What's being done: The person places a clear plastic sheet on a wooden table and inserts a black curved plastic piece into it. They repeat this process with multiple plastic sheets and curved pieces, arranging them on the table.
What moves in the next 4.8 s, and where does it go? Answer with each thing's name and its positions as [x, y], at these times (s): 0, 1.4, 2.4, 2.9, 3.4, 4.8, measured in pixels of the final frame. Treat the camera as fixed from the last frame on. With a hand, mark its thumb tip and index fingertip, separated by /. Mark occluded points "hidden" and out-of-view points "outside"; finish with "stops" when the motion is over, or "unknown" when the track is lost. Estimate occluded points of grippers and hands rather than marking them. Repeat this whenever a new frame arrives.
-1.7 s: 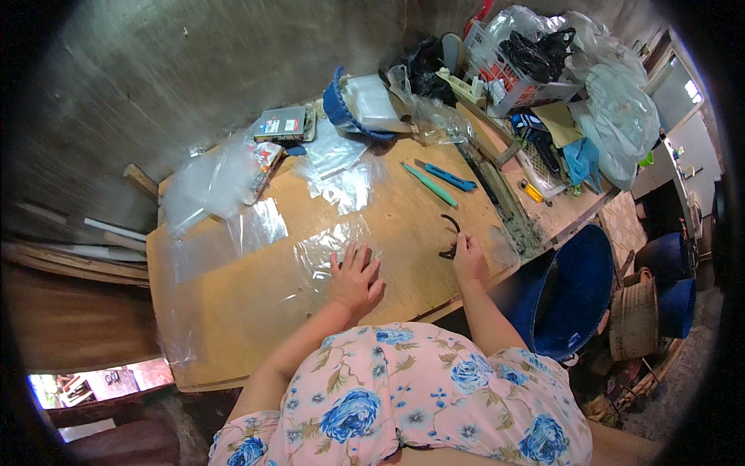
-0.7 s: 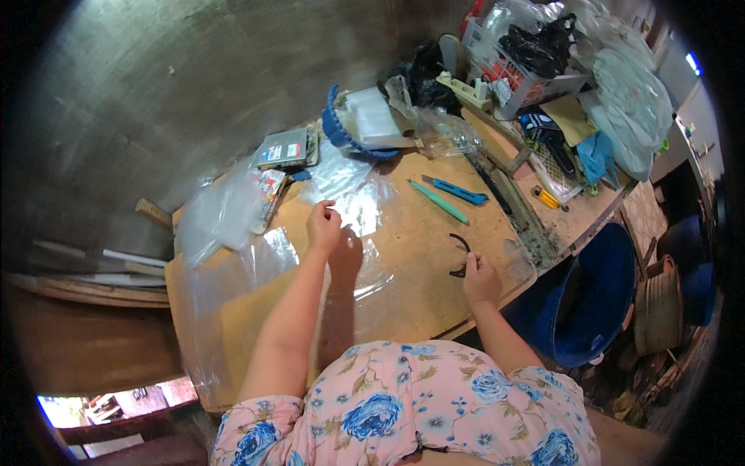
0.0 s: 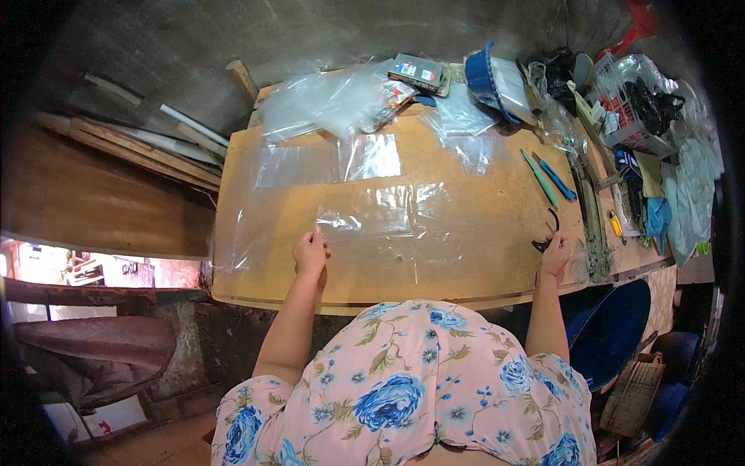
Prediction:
black curved plastic piece: [556, 228] [362, 211] [353, 233] [379, 233] [366, 236] [362, 236]
small clear plastic piece: [339, 223] [313, 240] [293, 239] [286, 235] [301, 228] [306, 227]
left hand: [320, 230]/[324, 236] [325, 267]/[308, 239] [292, 249]/[291, 237] [311, 250]/[306, 228] [314, 232]/[310, 227] [298, 223]/[304, 217]
right hand: [557, 232]/[553, 236] [368, 209]/[365, 213] [354, 235]/[349, 235] [379, 235]/[375, 236] [368, 238]/[362, 238] [362, 236]/[359, 239]

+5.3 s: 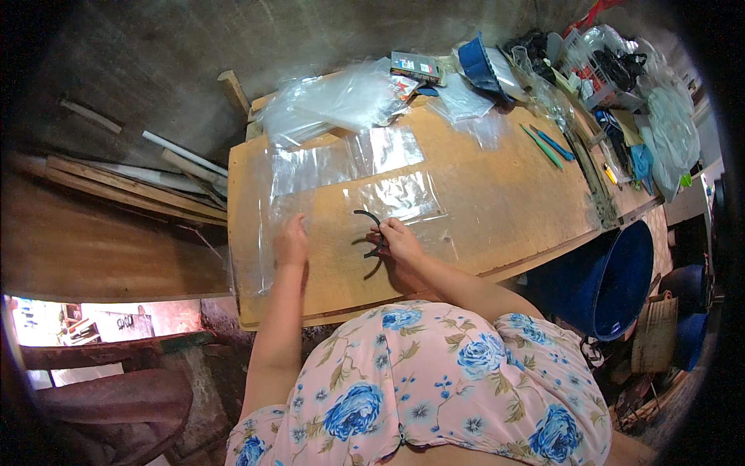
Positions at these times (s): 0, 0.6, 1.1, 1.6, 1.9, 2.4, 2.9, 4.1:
black curved plastic piece: [380, 227] [406, 220] [385, 230] [382, 229] [380, 230] [424, 199] [594, 208] hidden
long clear plastic sheet: [393, 210] [393, 210] [393, 210] [393, 210] [393, 210] [393, 210] [393, 210] [428, 226]
small clear plastic piece: [297, 219] [304, 236] [304, 236] [304, 236] [304, 236] [304, 236] hidden hidden
left hand: [301, 223]/[304, 217] [354, 246]/[352, 228] stops
right hand: [380, 225]/[377, 228] [408, 220]/[409, 224] [388, 232]/[394, 233] [386, 233]/[390, 233] [387, 236]/[389, 236] [430, 198]/[429, 202] [595, 208]/[594, 213] [484, 199]/[477, 197]

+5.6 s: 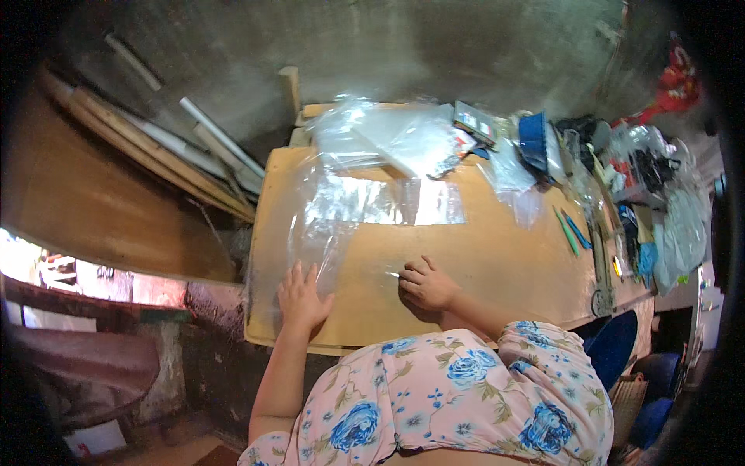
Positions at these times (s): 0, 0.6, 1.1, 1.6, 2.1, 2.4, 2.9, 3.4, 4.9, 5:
long clear plastic sheet: [317, 221] [312, 238] stops
long clear plastic sheet: [390, 202] [388, 199] [414, 201] [606, 207] [567, 250] [515, 281] [492, 223] [546, 281] [532, 265] [529, 265]
folded clear plastic sheet: hidden hidden hidden [442, 196] [434, 226] stops
left hand: [328, 296]/[312, 266] [358, 289]/[340, 258] [436, 225]/[400, 198] [409, 204]/[391, 197] [478, 204]/[476, 192] [486, 226]/[493, 225] [339, 156]/[332, 157] [545, 272]/[554, 228] [529, 269]/[522, 265] [522, 259]/[515, 259]
right hand: [411, 295]/[406, 284] [448, 208]/[459, 205] [452, 215]/[449, 208] [618, 223]/[621, 219] [540, 226]/[545, 232] [538, 209]/[526, 225] [596, 230]/[586, 233] [563, 257]/[563, 255] [554, 252]/[535, 263] [556, 253]/[537, 263]

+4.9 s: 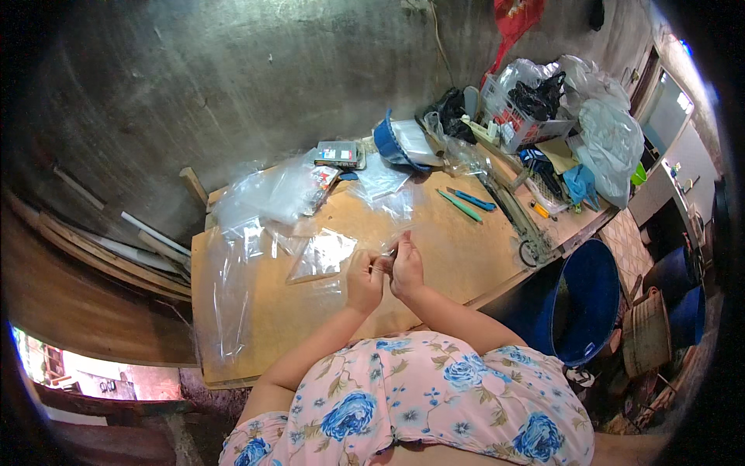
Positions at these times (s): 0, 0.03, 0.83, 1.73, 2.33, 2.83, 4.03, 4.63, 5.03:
long clear plastic sheet: [387, 250] [385, 252] [392, 273] [395, 278] [393, 284] [399, 285] [385, 276] [408, 262] [408, 262]
left hand: [380, 255]/[377, 254] [370, 250]/[370, 252] [354, 263]/[347, 266] [390, 311]/[387, 285] [388, 322]/[377, 286] [387, 322]/[377, 285] [383, 285]/[380, 275] [414, 283]/[411, 261] [418, 282]/[416, 265]
right hand: [408, 230]/[395, 248] [412, 230]/[399, 247] [443, 252]/[439, 258] [443, 241]/[443, 242] [401, 280]/[400, 278] [442, 257]/[450, 236] [390, 264]/[383, 263] [431, 256]/[432, 256] [443, 275]/[442, 261]

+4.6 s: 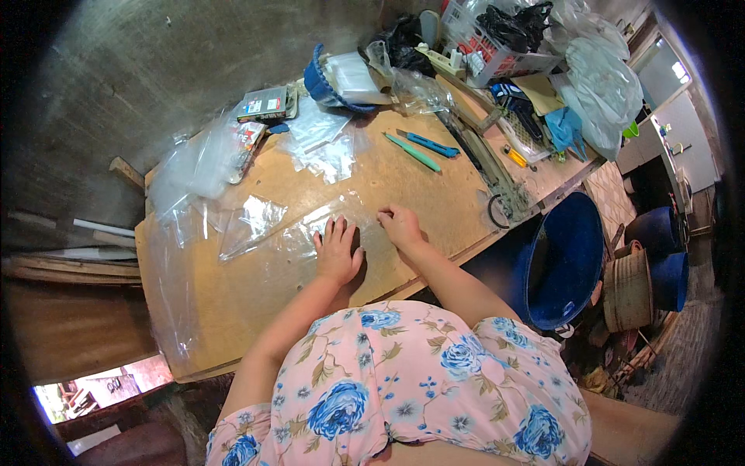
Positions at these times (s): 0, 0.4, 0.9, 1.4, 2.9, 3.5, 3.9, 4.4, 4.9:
black curved plastic piece: [489, 210] [489, 210] [489, 210] [489, 204] [410, 210] [448, 201] [446, 202] [446, 198] [454, 191]
small clear plastic piece: hidden hidden hidden hidden hidden hidden [325, 164] [288, 204] [252, 249]
right hand: [380, 215]/[382, 214] [393, 241]/[390, 224] [394, 252]/[392, 236] [489, 213]/[498, 211] [414, 212]/[414, 216] [452, 204]/[448, 208] [450, 206]/[447, 211] [451, 205]/[449, 211] [455, 196]/[451, 200]

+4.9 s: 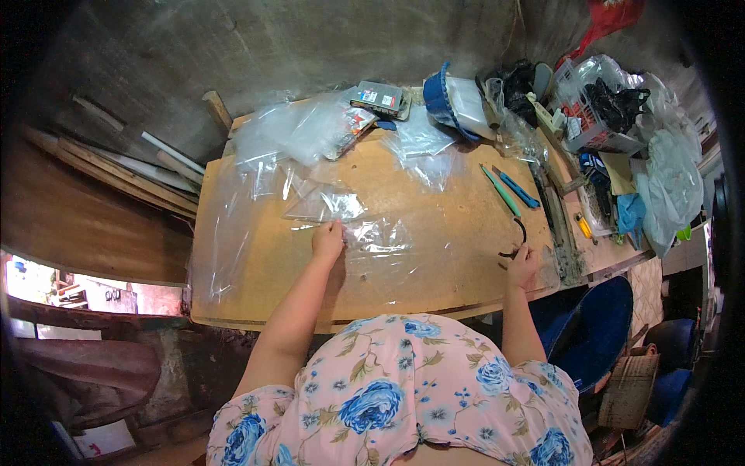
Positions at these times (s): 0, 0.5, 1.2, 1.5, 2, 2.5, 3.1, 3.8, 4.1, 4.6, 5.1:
black curved plastic piece: [524, 239] [350, 235] [391, 242] [346, 260] [311, 259] [298, 260] [300, 255] [549, 276] [553, 265] [545, 271] [545, 271]
long clear plastic sheet: [384, 248] [384, 248] [384, 248] [384, 248] [384, 248] [384, 248] [384, 248] [384, 248] [384, 248] [384, 248] [365, 246]
small clear plastic piece: [326, 226] [332, 253] hidden hidden hidden hidden hidden hidden hidden hidden hidden
left hand: [342, 219]/[343, 233] [341, 255]/[337, 265] [296, 276]/[292, 258] [293, 273]/[290, 255] unknown
right hand: [523, 244]/[518, 246] [358, 230]/[356, 235] [406, 241]/[404, 243] [365, 255]/[367, 256] [333, 260]/[339, 258] [323, 263]/[329, 261] [328, 258]/[332, 257] [544, 280]/[548, 282] [543, 273]/[546, 274] [439, 259]/[437, 246] [396, 222]/[393, 205]

